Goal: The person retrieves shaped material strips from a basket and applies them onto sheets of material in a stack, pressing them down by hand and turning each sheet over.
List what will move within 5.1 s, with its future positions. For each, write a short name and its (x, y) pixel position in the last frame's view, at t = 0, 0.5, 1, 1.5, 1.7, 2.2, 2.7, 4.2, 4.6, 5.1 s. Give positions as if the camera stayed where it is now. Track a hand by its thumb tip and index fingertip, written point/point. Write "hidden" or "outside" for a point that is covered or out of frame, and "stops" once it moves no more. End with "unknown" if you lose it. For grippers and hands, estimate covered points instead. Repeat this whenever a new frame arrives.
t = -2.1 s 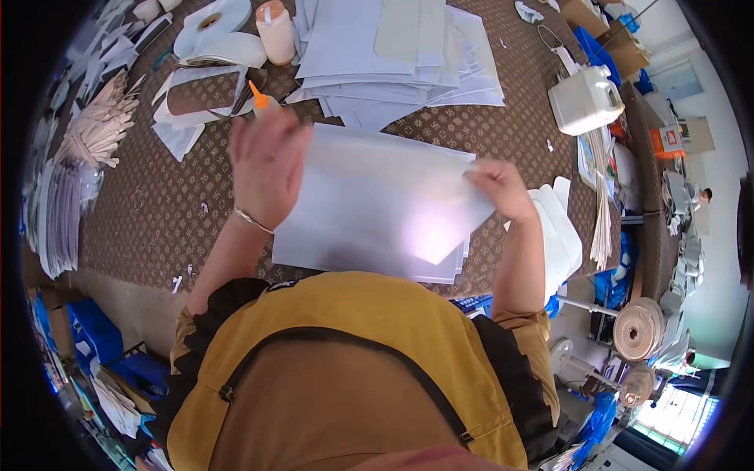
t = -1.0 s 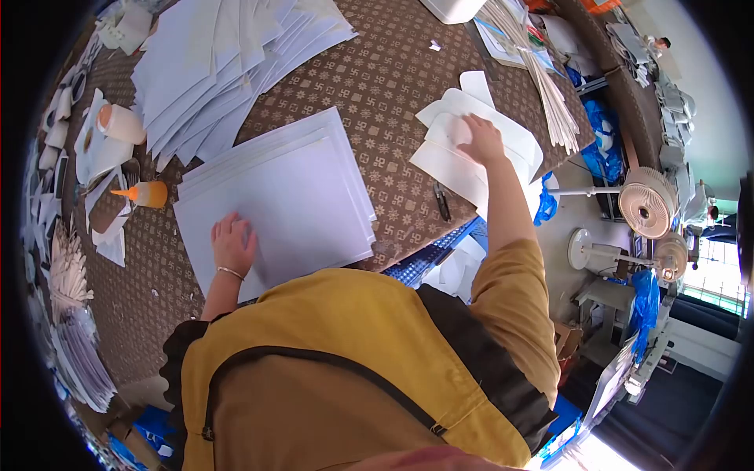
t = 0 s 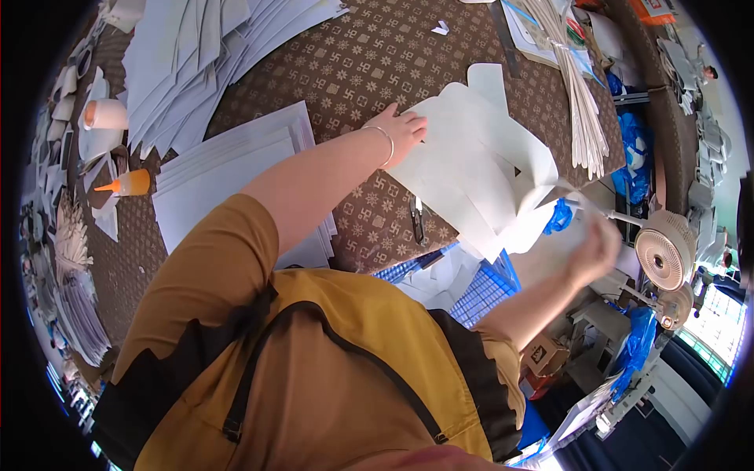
cream strip with rounded corners: (544, 205) (557, 269) (208, 249) (143, 236) (145, 226) (200, 211) (212, 190) stops
left hand: (392, 148)/(419, 131) (392, 285)/(420, 238) (171, 274)/(180, 257) (153, 265)/(153, 235) (149, 247)/(159, 223) (168, 223)/(178, 214) (178, 206)/(182, 209) (176, 205)/(179, 215) (175, 204)/(180, 213) (178, 202)/(167, 186)
right hand: (591, 225)/(599, 219) (487, 282)/(509, 282) (286, 214)/(297, 197) (144, 277)/(146, 272) (160, 260)/(144, 243) (257, 188)/(262, 184) (262, 172)/(268, 181) (266, 169)/(274, 183) stops

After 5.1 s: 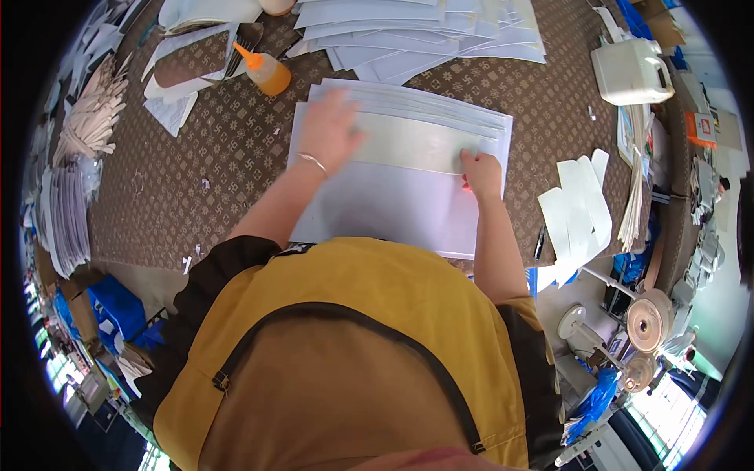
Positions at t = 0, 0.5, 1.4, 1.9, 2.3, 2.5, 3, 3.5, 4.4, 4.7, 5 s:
pale lavender sheet: (389, 191) (389, 191) outside outside stops
cream strip with rounded corners: (406, 142) (418, 144) outside outside outside outside outside outside hidden hidden hidden
cream strip with rounded corners: hidden (581, 211) (581, 211) (581, 211) (581, 211) (585, 215) (652, 264) (572, 245) (397, 129) stops
left hand: (367, 131)/(357, 106) (409, 150)/(410, 123) (417, 182)/(438, 156) (387, 217)/(389, 184) (513, 221)/(529, 203) (538, 229)/(551, 209) (545, 229)/(550, 205) (516, 222)/(516, 219) (324, 126)/(315, 139) stops
right hand: (464, 149)/(467, 168) (432, 157)/(448, 127) (505, 17)/(502, 3) (522, 164)/(545, 150) (567, 226)/(587, 220) (578, 210)/(591, 202) (641, 275)/(642, 271) (582, 257)/(581, 246) (468, 141)/(468, 154) stops

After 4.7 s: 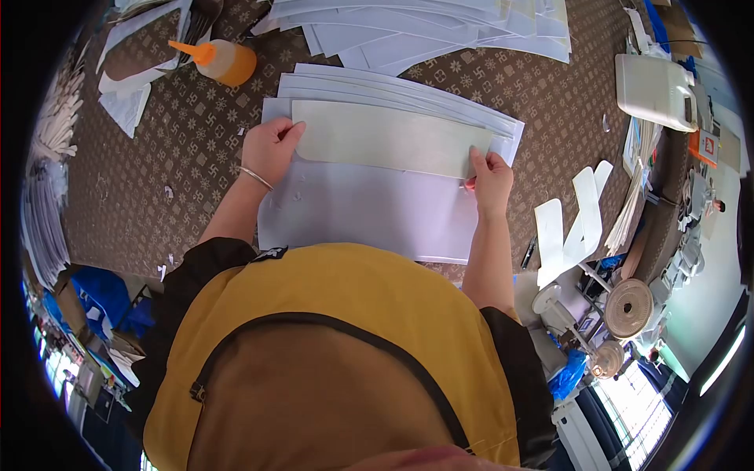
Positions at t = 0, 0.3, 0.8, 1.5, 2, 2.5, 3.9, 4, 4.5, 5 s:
cream strip with rounded corners: (392, 137) (392, 137) (391, 138) (389, 161) (382, 140) (381, 134) (382, 134) (382, 134) (389, 157) (388, 135)
left hand: (301, 126)/(290, 140) (303, 125)/(294, 139) (301, 123)/(296, 135) (289, 156)/(299, 157) (285, 134)/(287, 142) (286, 123)/(287, 132) (290, 120)/(290, 131) (290, 121)/(290, 132) (284, 144)/(295, 144) (294, 123)/(294, 129)
right hand: (475, 149)/(471, 162) (474, 149)/(472, 162) (476, 149)/(472, 162) (485, 172)/(478, 164) (469, 160)/(469, 173) (463, 151)/(467, 169) (471, 148)/(469, 165) (470, 147)/(468, 163) (491, 163)/(486, 175) (476, 152)/(474, 167)

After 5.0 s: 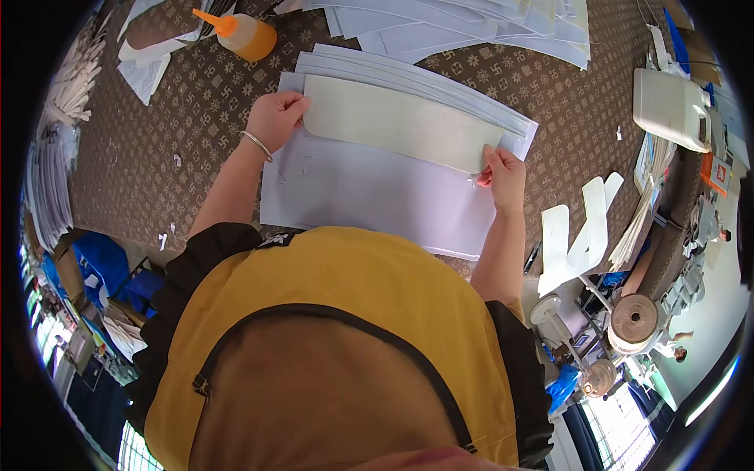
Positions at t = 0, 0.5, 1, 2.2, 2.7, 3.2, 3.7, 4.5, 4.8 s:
pale lavender sheet: (381, 174) (381, 174) (381, 174) (381, 174) (381, 174) (384, 203) (392, 214) (391, 189) (390, 187)
cream strip with rounded corners: (401, 121) (401, 120) (400, 121) (420, 128) (424, 126) (439, 167) (448, 183) (427, 149) (425, 146)
left hand: (309, 101)/(308, 108) (308, 99)/(307, 107) (308, 97)/(308, 106) (395, 145)/(411, 113) (403, 138)/(414, 91) (409, 153)/(404, 140) (446, 168)/(440, 151) (395, 130)/(380, 112) (398, 127)/(380, 110)
right hand: (488, 147)/(484, 162) (488, 145)/(484, 160) (486, 144)/(483, 161) (484, 141)/(485, 154) (433, 149)/(454, 118) (480, 161)/(492, 143) (476, 172)/(484, 170) (477, 144)/(487, 144) (477, 137)/(481, 137)

